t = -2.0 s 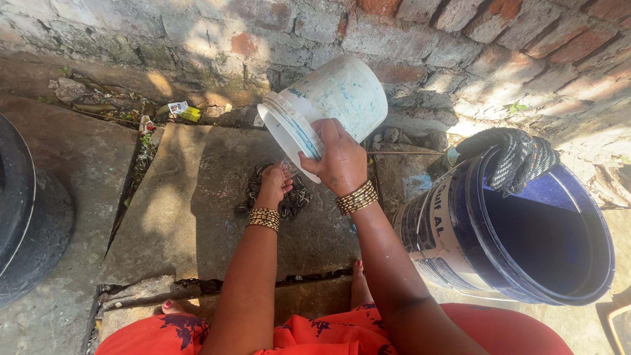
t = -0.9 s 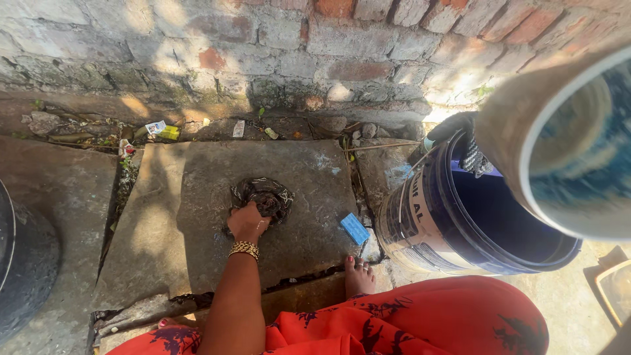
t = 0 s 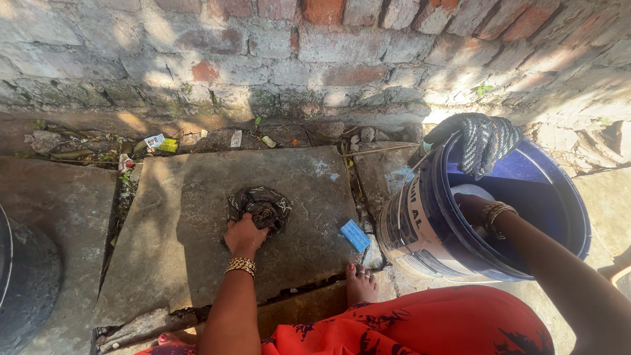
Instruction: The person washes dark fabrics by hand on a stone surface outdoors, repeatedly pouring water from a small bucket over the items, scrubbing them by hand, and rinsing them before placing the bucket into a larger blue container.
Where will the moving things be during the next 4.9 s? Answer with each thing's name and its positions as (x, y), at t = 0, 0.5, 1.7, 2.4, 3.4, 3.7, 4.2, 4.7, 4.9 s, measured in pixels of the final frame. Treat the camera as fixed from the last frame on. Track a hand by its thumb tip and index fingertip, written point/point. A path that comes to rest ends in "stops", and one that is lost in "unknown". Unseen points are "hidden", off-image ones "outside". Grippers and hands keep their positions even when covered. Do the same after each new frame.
small white bucket with blue stains: (471, 198) (465, 210) (551, 131) (216, 152) (160, 198) (163, 197) (164, 200) (159, 204) (154, 204)
dark patterned cloth: (260, 210) (260, 210) (255, 221) (255, 221) (245, 224) (248, 224) (246, 226) (251, 219) (244, 218)
left hand: (268, 231)/(248, 222) (269, 230)/(250, 221) (278, 170)/(274, 163) (170, 160)/(149, 149) (184, 184)/(156, 168) (196, 185)/(171, 169) (192, 186)/(168, 172) (189, 188)/(164, 172) (166, 184)/(142, 173)
right hand: (447, 206)/(447, 209) (457, 219)/(464, 210) (405, 206)/(408, 198) (260, 121)/(255, 118) (232, 201)/(225, 199) (237, 197)/(231, 201) (236, 225)/(246, 201) (255, 248)/(246, 218) (244, 215)/(240, 188)

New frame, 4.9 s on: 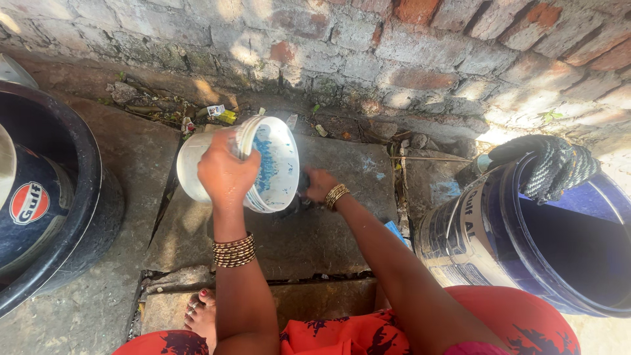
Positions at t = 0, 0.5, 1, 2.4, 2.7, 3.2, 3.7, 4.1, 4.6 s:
small white bucket with blue stains: (240, 165) (227, 164) (242, 163) (234, 162) (224, 164) (234, 170) (237, 165) (193, 180) (193, 178)
dark patterned cloth: (301, 197) (303, 189) (312, 188) (299, 202) (317, 161) (302, 223) (303, 214) (302, 209) (315, 167)
left hand: (253, 149)/(235, 134) (240, 146)/(218, 136) (271, 152)/(251, 135) (262, 149)/(244, 132) (230, 146)/(211, 134) (258, 153)/(242, 135) (234, 151)/(220, 141) (187, 184)/(170, 196) (248, 197)/(248, 206)
right hand: (299, 194)/(299, 169) (311, 184)/(302, 172) (293, 210)/(296, 199) (295, 185)/(296, 178) (337, 103)/(332, 97) (303, 196)/(302, 187) (304, 181)/(308, 175) (310, 159)/(311, 159) (349, 108)/(349, 97)

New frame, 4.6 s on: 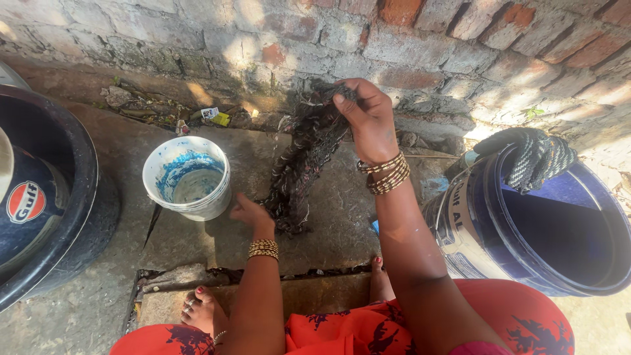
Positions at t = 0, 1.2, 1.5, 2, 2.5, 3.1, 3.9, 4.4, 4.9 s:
dark patterned cloth: (305, 161) (289, 205) (293, 206) (290, 204) (289, 205) (296, 207) (296, 206) (299, 171) (295, 201)
left hand: (241, 195)/(241, 204) (290, 171)/(262, 164) (301, 186)/(267, 170) (292, 185)/(260, 178) (286, 181)/(260, 189) (298, 208)/(273, 207) (300, 194)/(273, 188) (298, 165)/(290, 150) (290, 202)/(276, 200)
right hand: (335, 101)/(335, 90) (295, 182)/(298, 169) (305, 189)/(323, 167) (293, 190)/(307, 180) (290, 176)/(303, 178) (293, 201)/(297, 185) (300, 184)/(314, 181) (298, 159)/(309, 150) (303, 210)/(300, 180)

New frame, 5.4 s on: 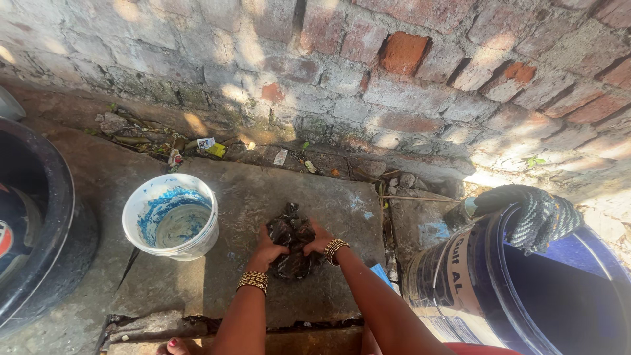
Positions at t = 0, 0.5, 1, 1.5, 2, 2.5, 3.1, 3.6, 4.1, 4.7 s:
dark patterned cloth: (291, 243) (289, 210) (288, 237) (293, 242) (295, 244) (300, 228) (298, 244) (293, 246) (291, 225) (292, 245)
left hand: (291, 249)/(261, 220) (289, 220)/(282, 196) (288, 263)/(281, 240) (287, 226)/(263, 215) (306, 237)/(295, 215) (301, 248)/(298, 213) (302, 265)/(296, 230) (272, 227)/(256, 223) (295, 214)/(281, 202) (291, 234)/(266, 222)
right hand: (304, 254)/(311, 216) (300, 224)/(295, 196) (311, 264)/(295, 235) (307, 257)/(319, 229) (300, 222)/(308, 216) (304, 233)/(310, 221) (302, 224)/(317, 204) (303, 227)/(315, 216) (297, 204)/(299, 204) (303, 232)/(308, 225)

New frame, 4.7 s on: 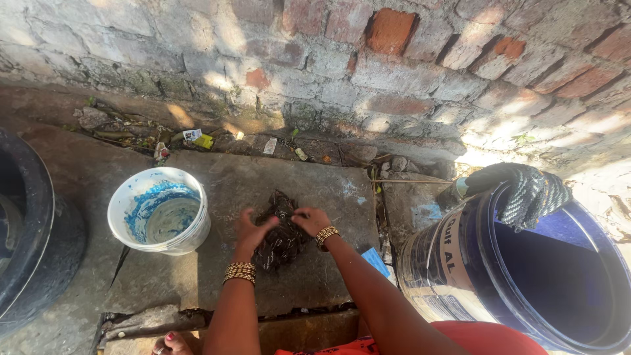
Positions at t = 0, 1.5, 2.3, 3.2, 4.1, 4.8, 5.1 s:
dark patterned cloth: (280, 233) (287, 234) (289, 208) (290, 229) (286, 205) (286, 233) (282, 228)
left hand: (279, 222)/(253, 210) (280, 230)/(244, 216) (298, 213)/(282, 194) (289, 236)/(258, 214) (287, 229)/(274, 195) (272, 214)/(257, 218) (278, 206)/(264, 205)
right hand: (291, 219)/(296, 211) (294, 221)/(303, 201) (288, 203)/(291, 190) (300, 225)/(309, 202) (293, 220)/(285, 201) (290, 212)/(302, 203) (285, 206)/(295, 202)

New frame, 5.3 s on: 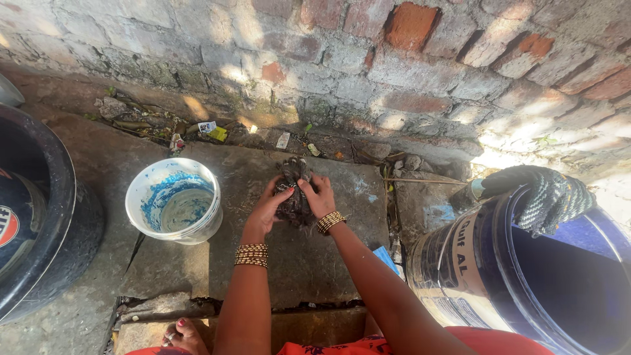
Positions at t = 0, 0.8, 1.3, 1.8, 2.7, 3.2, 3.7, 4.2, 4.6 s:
small white bucket with blue stains: (175, 201) (175, 201) (175, 201) (175, 201) (178, 199) (203, 192) (227, 183) (251, 174) (245, 181)
dark patterned cloth: (295, 193) (298, 226) (296, 201) (297, 223) (299, 222) (298, 224) (305, 222) (310, 224) (310, 225)
left hand: (292, 189)/(283, 177) (285, 210)/(266, 203) (296, 202)/(290, 185) (294, 222)/(281, 202) (170, 214)/(153, 234) (193, 195)/(169, 198) (253, 185)/(234, 173) (283, 187)/(265, 169) (257, 177)/(236, 167)
right hand: (302, 184)/(311, 180) (311, 213)/(323, 208) (305, 190)/(313, 174) (307, 225)/(309, 203) (302, 213)/(307, 199) (295, 207)/(298, 198) (287, 231)/(290, 211) (290, 249)/(287, 220) (296, 235)/(289, 219)

